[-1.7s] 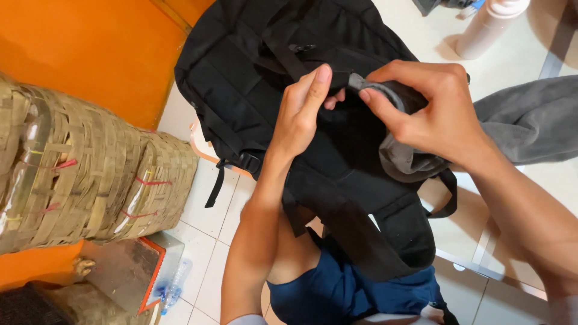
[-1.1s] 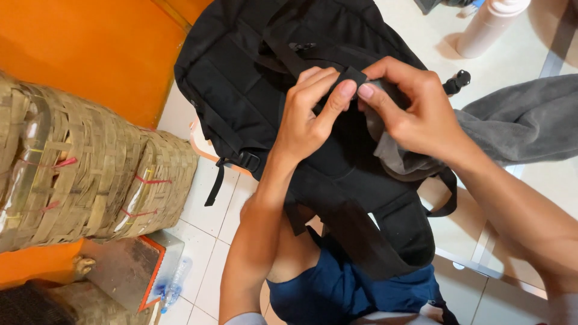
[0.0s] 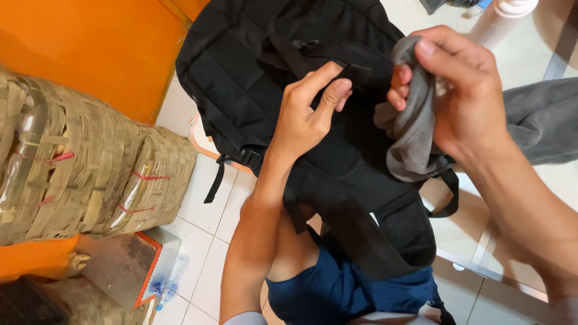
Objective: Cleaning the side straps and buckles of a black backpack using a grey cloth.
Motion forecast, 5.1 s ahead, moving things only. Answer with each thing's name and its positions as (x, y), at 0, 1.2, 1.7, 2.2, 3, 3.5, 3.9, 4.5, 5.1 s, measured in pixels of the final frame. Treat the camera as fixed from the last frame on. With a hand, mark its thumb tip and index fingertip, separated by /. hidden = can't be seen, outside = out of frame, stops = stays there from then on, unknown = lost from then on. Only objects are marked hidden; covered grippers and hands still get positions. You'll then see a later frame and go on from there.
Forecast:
grey cloth: (506, 126) (491, 132) (497, 127) (507, 127) (510, 126) (494, 125) (506, 123) (516, 117) (516, 116)
left hand: (346, 80)/(338, 102) (337, 76)/(358, 72) (369, 103)/(366, 70) (371, 102)/(368, 73) (360, 87)/(340, 102) (370, 88)/(371, 58) (367, 90)/(366, 59) (364, 93)/(362, 66) (370, 88)/(362, 60)
right hand: (412, 49)/(402, 56) (363, 90)/(365, 76) (378, 77)/(384, 68) (389, 67)/(386, 65) (392, 60)/(400, 55) (375, 82)/(383, 75) (380, 79)/(375, 75) (376, 98)/(371, 87) (391, 81)/(377, 79)

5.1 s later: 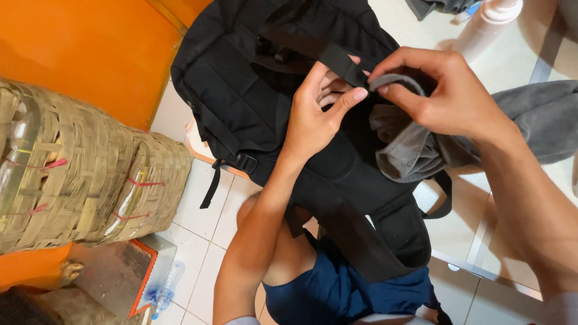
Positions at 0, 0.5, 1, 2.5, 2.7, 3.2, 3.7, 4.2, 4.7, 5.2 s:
black backpack: (296, 113) (295, 113) (298, 113) (298, 98) (298, 97) (294, 99) (298, 111) (297, 121) (298, 122) (295, 115)
grey cloth: (506, 117) (490, 122) (473, 133) (498, 134) (548, 105) (546, 112) (524, 129) (490, 150) (491, 150) (507, 139)
left hand: (365, 91)/(356, 64) (362, 98)/(361, 50) (355, 95)/(354, 50) (413, 151)/(427, 134) (404, 132)/(416, 106) (401, 138)/(417, 102) (401, 137)/(420, 102) (400, 137)/(417, 102) (402, 179)/(431, 125) (399, 183)/(431, 123)
right hand: (385, 84)/(372, 82) (376, 85)/(377, 77) (428, 34)/(453, 43) (503, 70)/(537, 67) (439, 126)/(447, 118) (430, 138)/(426, 127) (424, 193)/(424, 195) (407, 231)/(415, 234) (429, 219)/(413, 208) (414, 225)/(428, 199)

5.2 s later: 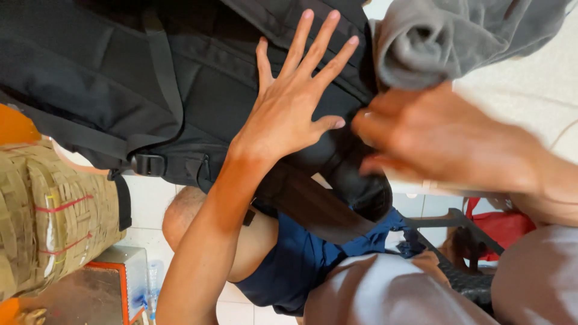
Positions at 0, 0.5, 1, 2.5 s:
black backpack: (185, 77) (189, 78) (190, 83) (191, 51)
grey cloth: (447, 38) (433, 53) (425, 58) (471, 14)
left hand: (340, 124)/(358, 41) (348, 144)/(363, 40) (352, 150)/(371, 47) outside
right hand: (366, 169)/(374, 136) (378, 180)/(372, 182) (387, 182)/(383, 184) (510, 21)/outside

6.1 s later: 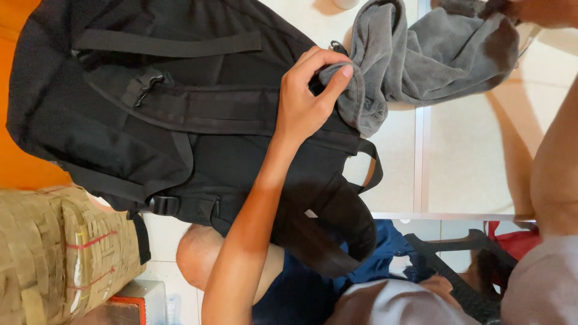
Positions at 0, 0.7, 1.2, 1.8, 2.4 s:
grey cloth: (420, 63) (421, 65) (421, 66) (409, 72) (409, 78)
pale pink pump bottle: (345, 4) (345, 4) (345, 4) (388, 28) (370, 36)
left hand: (348, 67)/(351, 70) (349, 68)/(350, 70) (348, 65)/(337, 79) (326, 46)/(339, 64) (326, 47)/(342, 63)

